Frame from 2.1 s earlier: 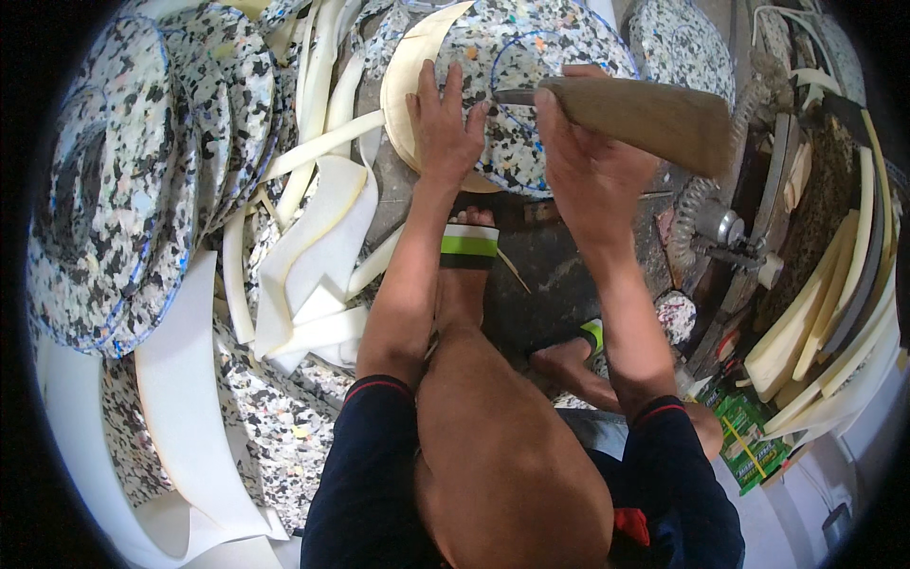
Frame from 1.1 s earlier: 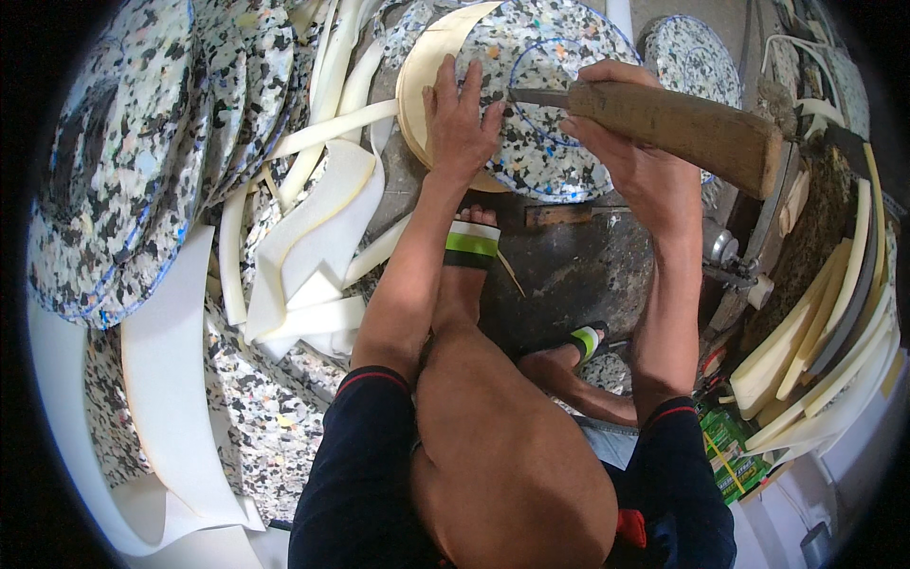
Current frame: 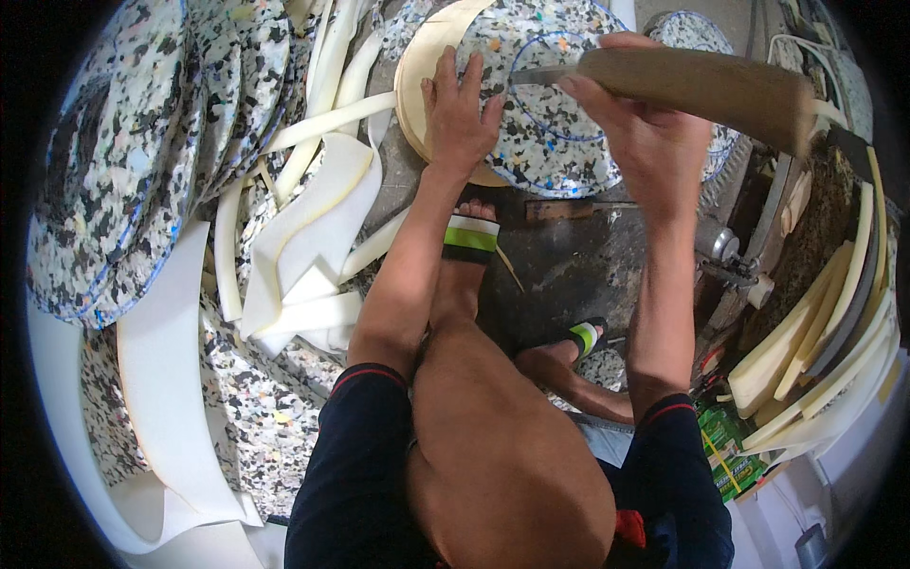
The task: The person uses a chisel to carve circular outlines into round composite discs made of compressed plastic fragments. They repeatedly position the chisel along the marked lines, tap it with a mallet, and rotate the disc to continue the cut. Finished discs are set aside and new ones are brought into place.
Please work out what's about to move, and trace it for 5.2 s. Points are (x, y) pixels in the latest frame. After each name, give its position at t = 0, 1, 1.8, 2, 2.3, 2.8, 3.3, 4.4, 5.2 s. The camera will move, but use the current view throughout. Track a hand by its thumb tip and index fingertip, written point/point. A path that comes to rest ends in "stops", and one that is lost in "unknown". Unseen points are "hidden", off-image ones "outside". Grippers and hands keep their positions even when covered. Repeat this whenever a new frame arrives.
long knife with wooden handle: (647, 78) (605, 46) (637, 31) (627, 32) (626, 28) (622, 21) (647, 123) (622, 154) (649, 137)
small speckled foam disc: (555, 90) (555, 90) (555, 90) (555, 90) (555, 90) (555, 90) (607, 70) (561, 81) (561, 81)
left hand: (501, 100)/(477, 56) (500, 99)/(479, 54) (500, 99)/(476, 55) (499, 98)/(477, 54) (499, 99)/(477, 55) (497, 98)/(475, 56) (505, 40)/(478, 47) (497, 78)/(475, 42) (500, 77)/(477, 42)
right hand: (567, 84)/(591, 47) (552, 60)/(571, 35) (563, 42)/(583, 29) (559, 38)/(578, 25) (562, 35)/(579, 26) (556, 31)/(578, 22) (571, 105)/(608, 76) (571, 148)/(581, 105) (573, 136)/(589, 91)

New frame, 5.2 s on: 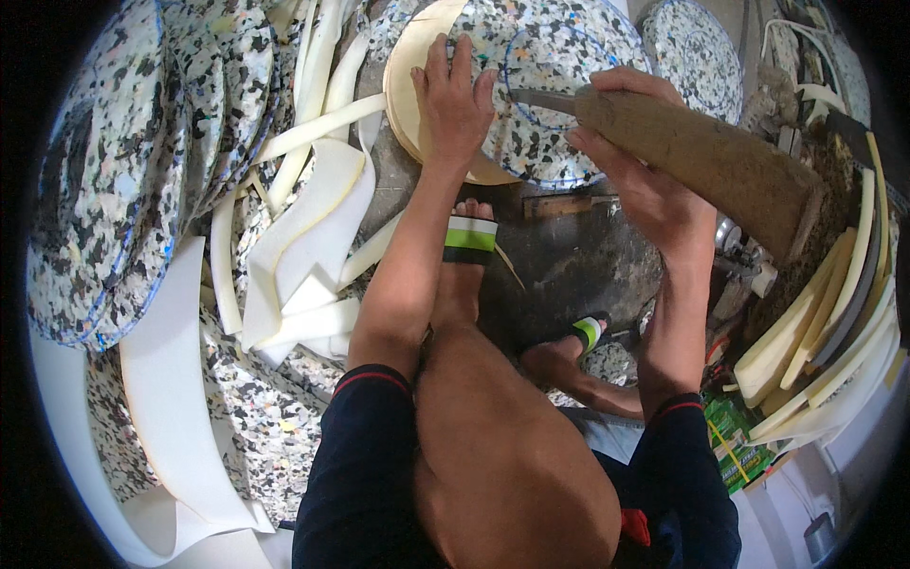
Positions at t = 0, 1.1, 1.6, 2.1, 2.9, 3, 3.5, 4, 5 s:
long knife with wooden handle: (647, 131) (620, 76) (619, 67) (635, 59) (618, 35) (647, 42) (649, 35) (630, 59) (630, 150)
left hand: (492, 73)/(466, 39) (491, 74)/(466, 39) (492, 74)/(466, 38) (493, 75)/(466, 39) (491, 74)/(465, 39) (492, 74)/(465, 39) (490, 75)/(465, 39) (484, 27)/(444, 14) (488, 81)/(456, 45)
right hand: (567, 133)/(582, 86) (554, 87)/(570, 47) (553, 78)/(569, 37) (568, 63)/(589, 33) (555, 47)/(573, 26) (570, 51)/(590, 25) (573, 45)/(591, 19) (558, 65)/(581, 42) (585, 154)/(587, 108)

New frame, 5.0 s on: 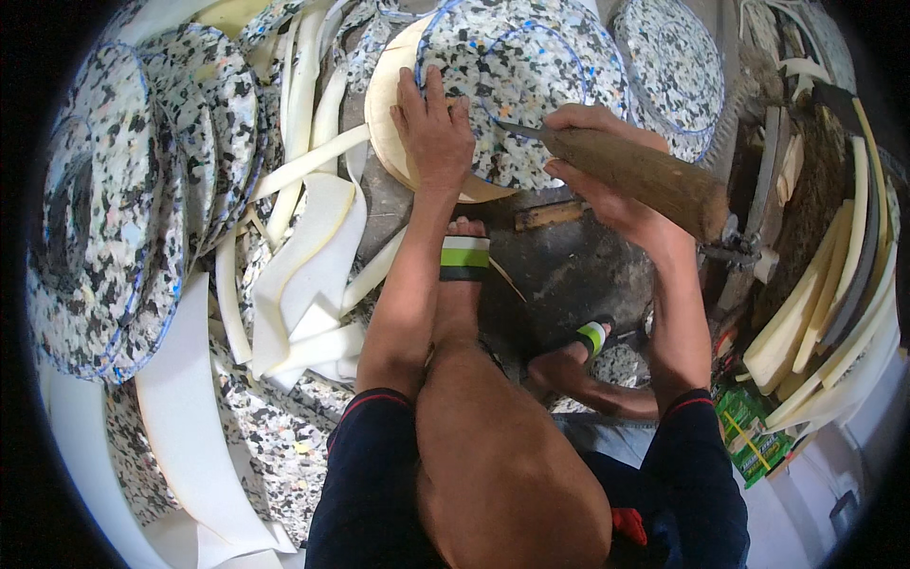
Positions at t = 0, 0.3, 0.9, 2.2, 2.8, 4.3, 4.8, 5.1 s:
long knife with wooden handle: (600, 156) (597, 155) (597, 145) (592, 115) (611, 100) (571, 50) (576, 45) (603, 40)
right hand: (557, 166)/(553, 120) (548, 164)/(545, 118) (542, 156)/(543, 112) (534, 127)/(540, 88) (537, 121)/(557, 79) (510, 77)/(522, 41) (509, 66)/(524, 40) (528, 67)/(542, 39)

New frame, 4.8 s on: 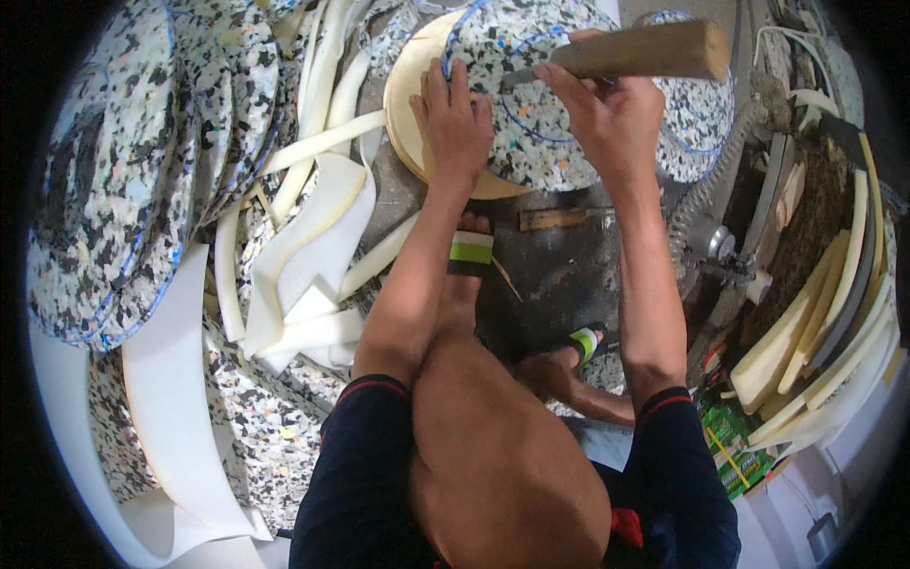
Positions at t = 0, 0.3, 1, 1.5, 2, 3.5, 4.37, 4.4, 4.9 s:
long knife with wooden handle: (607, 55) (633, 54) (621, 49) (607, 52) (615, 171) (626, 114) (607, 87) (596, 87) (601, 71)
small speckled foam disc: (539, 94) (539, 94) (539, 94) (550, 87) (564, 93) (537, 95) stops
left hand: (487, 97)/(459, 62) (489, 98)/(459, 63) (487, 99)/(459, 63) (481, 77)/(445, 48) (471, 124)/(439, 114) (485, 100)/(450, 63) stops
right hand: (540, 67)/(557, 44) (559, 71)/(575, 46) (558, 58)/(578, 46) (542, 66)/(565, 48) (566, 172)/(581, 129) (550, 126)/(571, 86) (549, 105)/(564, 66) (544, 102)/(558, 64) (538, 85)/(557, 55)

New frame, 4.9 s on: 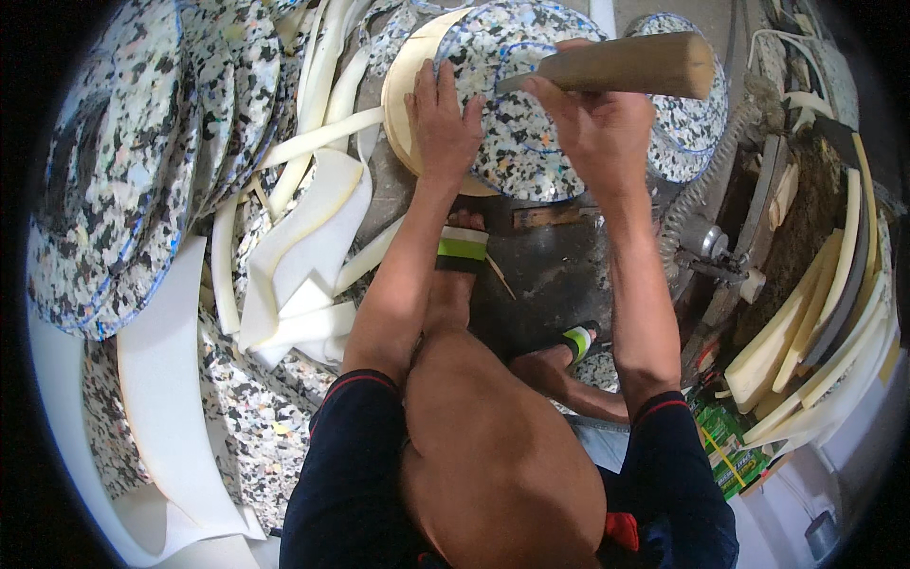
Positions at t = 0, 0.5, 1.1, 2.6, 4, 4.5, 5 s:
long knife with wooden handle: (594, 68) (597, 73) (609, 134) (611, 96) (617, 77) (641, 73) (767, 338)
small speckled foam disc: (532, 97) (540, 72) (557, 83) (538, 87) (538, 87) (538, 87) (592, 104)
left hand: (479, 98)/(445, 63) (471, 77)/(430, 52) (468, 97)/(429, 66) (480, 91)/(448, 57) (481, 92)/(448, 55) (479, 93)/(447, 58) (525, 98)/(493, 77)
right hand: (533, 82)/(551, 53) (527, 93)/(549, 63) (547, 147)/(558, 110) (547, 113)/(564, 72) (552, 91)/(575, 60) (559, 88)/(579, 70) (728, 306)/(759, 293)

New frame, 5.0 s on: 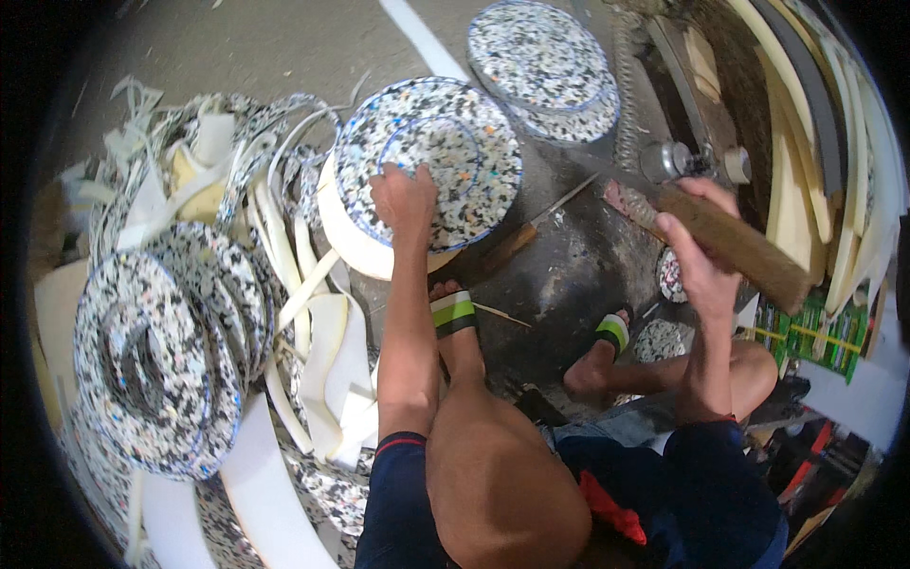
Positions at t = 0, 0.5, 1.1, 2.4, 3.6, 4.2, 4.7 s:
long knife with wooden handle: (697, 220) (633, 290) (564, 292) (553, 305) stops
small speckled foam disc: (429, 161) (441, 157) (434, 143) hidden hidden (771, 493) (765, 493)
left hand: (424, 174)/(393, 174) (418, 150)/(373, 164) (350, 142)/(338, 139) outside (718, 431)/(765, 409) (660, 384)/(677, 356) (655, 386)/(665, 363)
right hand: (661, 218)/(683, 181) (620, 287)/(625, 257) (556, 310)/(551, 293) (661, 465)/(766, 368) (763, 437)/(798, 413) (681, 382)/(692, 376) (677, 389)/(689, 380)

